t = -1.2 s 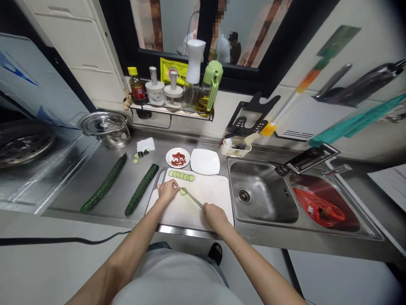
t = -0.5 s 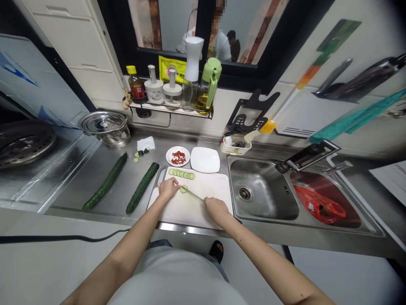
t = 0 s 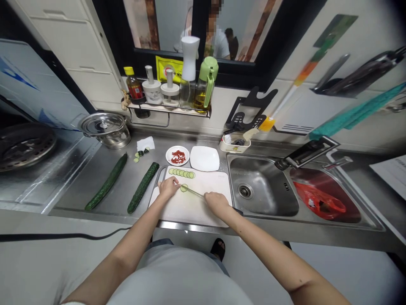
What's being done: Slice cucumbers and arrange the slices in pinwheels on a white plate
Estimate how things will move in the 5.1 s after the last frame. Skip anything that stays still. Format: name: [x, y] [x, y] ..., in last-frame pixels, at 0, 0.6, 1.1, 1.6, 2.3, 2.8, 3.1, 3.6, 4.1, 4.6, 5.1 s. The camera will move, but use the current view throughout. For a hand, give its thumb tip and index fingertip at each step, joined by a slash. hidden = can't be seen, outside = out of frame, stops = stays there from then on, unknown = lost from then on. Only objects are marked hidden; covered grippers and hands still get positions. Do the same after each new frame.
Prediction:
kitchen knife with black handle: [199, 195] [203, 199] [212, 196] [212, 196] [211, 196] [211, 195] [211, 196] [212, 195] [210, 196] [206, 204] [204, 206]
round cucumber slice: [184, 188] [185, 188] [185, 187] [181, 185] [172, 178] stops
round cucumber slice: [191, 175] [191, 175] [191, 175] [191, 175] [191, 175] [191, 175] [192, 174] [192, 175] [186, 190] stops
left hand: [180, 184]/[177, 184] [180, 184]/[178, 184] [183, 186]/[183, 185] [176, 182]/[179, 182] [167, 178]/[169, 175] [188, 175]/[188, 171] [193, 174]/[193, 172] [192, 175]/[193, 177] [183, 188]/[184, 186] [180, 188]/[181, 186] [179, 188]/[181, 186]
right hand: [210, 199]/[207, 200] [214, 206]/[212, 207] [218, 202]/[218, 206] [216, 201]/[216, 206] [216, 201]/[216, 206] [216, 201]/[216, 206] [216, 202]/[217, 206] [216, 202]/[217, 205] [215, 202]/[216, 205] [213, 211]/[213, 213] [212, 212]/[212, 214]

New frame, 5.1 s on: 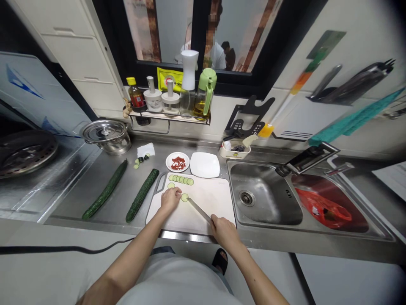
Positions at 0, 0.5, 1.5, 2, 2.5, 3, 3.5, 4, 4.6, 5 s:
kitchen knife with black handle: [204, 214] [203, 214] [200, 208] [199, 205] [199, 206] [206, 212] [202, 208] [202, 209] [211, 206] [211, 205]
round cucumber slice: [185, 197] [184, 197] [184, 198] [185, 197] [184, 197] [185, 197] [184, 198] [185, 198] [186, 197] [177, 191]
left hand: [179, 195]/[180, 193] [179, 194]/[180, 193] [179, 194]/[180, 192] [179, 194]/[180, 192] [179, 194]/[180, 192] [179, 194]/[180, 192] [179, 194]/[180, 192] [179, 195]/[180, 193] [182, 195]/[183, 195] [173, 189]/[176, 188]
right hand: [213, 221]/[212, 223] [214, 222]/[211, 222] [210, 216]/[207, 215] [209, 212]/[207, 211] [211, 212]/[208, 213] [218, 220]/[214, 219] [212, 214]/[209, 215] [211, 212]/[210, 214] [217, 214]/[216, 214] [217, 214]/[216, 215]

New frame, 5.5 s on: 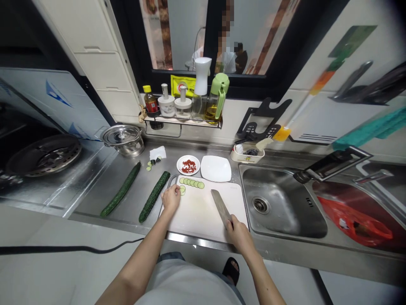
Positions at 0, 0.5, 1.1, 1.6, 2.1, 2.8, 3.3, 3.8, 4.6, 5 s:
kitchen knife with black handle: [223, 210] [223, 212] [223, 213] [221, 212] [221, 213] [220, 213] [216, 221] [215, 221] [216, 217] [215, 217]
round cucumber slice: [200, 185] [200, 185] [201, 187] [197, 198] stops
left hand: [178, 190]/[180, 189] [189, 189]/[191, 184] [198, 186]/[200, 185] [193, 195]/[197, 192] [198, 200]/[196, 200] [199, 203]/[195, 206] [192, 201]/[193, 198] stops
right hand: [230, 220]/[228, 220] [229, 220]/[228, 222] [229, 221]/[227, 222] [228, 220]/[227, 221] [228, 221]/[226, 222] [227, 220]/[225, 222] [224, 231]/[223, 232] [225, 230]/[223, 231] [227, 227]/[223, 226] [225, 225]/[222, 225]

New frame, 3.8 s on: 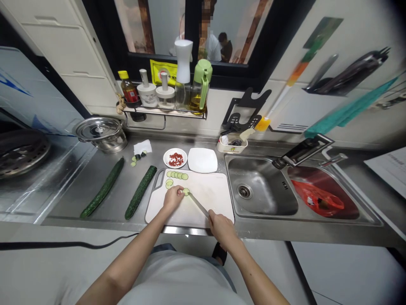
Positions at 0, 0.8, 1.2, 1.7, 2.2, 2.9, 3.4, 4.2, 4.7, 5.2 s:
kitchen knife with black handle: [203, 209] [204, 206] [202, 206] [201, 204] [200, 203] [201, 203] [201, 200] [206, 200] [210, 199] [209, 199]
round cucumber slice: [186, 191] [186, 192] [186, 192] [186, 192] [186, 192] [186, 192] [187, 192] [187, 191] [187, 191] [176, 190]
left hand: [182, 193]/[184, 190] [182, 194]/[184, 190] [182, 194]/[184, 189] [183, 194]/[183, 190] [183, 194]/[183, 190] [183, 193]/[183, 190] [183, 194]/[183, 191] [182, 194]/[183, 189] [183, 193]/[184, 190] [174, 189]/[174, 189]
right hand: [212, 217]/[210, 217] [214, 214]/[210, 213] [212, 212]/[209, 212] [211, 211]/[207, 209] [211, 211]/[206, 209] [212, 210]/[207, 208] [211, 203]/[208, 203] [212, 208]/[211, 207] [215, 209]/[214, 201] [214, 211]/[215, 213]

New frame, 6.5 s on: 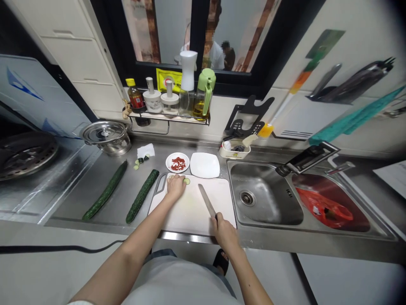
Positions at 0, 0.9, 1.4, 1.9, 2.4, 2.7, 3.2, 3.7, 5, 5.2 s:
kitchen knife with black handle: [210, 206] [209, 206] [207, 213] [204, 217] [202, 216] [203, 216] [200, 212] [201, 211] [206, 212] [207, 214]
round cucumber slice: [187, 181] [187, 195] stops
left hand: [184, 182]/[185, 179] [183, 192]/[185, 192] stops
right hand: [214, 218]/[216, 220] [214, 217]/[216, 220] [214, 224]/[216, 228] [211, 227]/[214, 231] [210, 228]/[212, 231] [210, 227]/[212, 229] [208, 223]/[210, 225] [207, 222]/[209, 224] [215, 222]/[217, 221] [216, 224]/[219, 223]

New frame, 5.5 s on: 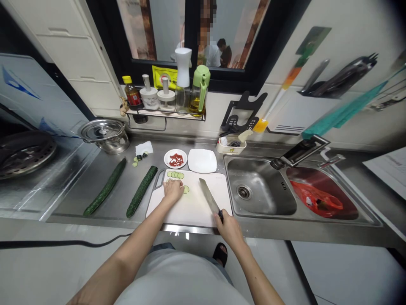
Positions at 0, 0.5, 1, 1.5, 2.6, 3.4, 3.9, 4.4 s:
kitchen knife with black handle: [213, 203] [214, 202] [211, 201] [210, 200] [208, 199] [208, 199] [208, 199] [205, 210]
round cucumber slice: [186, 190] [186, 190] [180, 200] [168, 192] hidden hidden hidden hidden
round cucumber slice: [181, 176] [181, 176] [181, 176] [181, 176] [182, 175] [185, 194] stops
left hand: [182, 186]/[182, 186] [184, 187]/[184, 188] [178, 198]/[177, 199] [165, 190]/[165, 190] [180, 174]/[180, 174] [186, 190]/[189, 192] [185, 187]/[188, 188] [182, 190]/[182, 190]

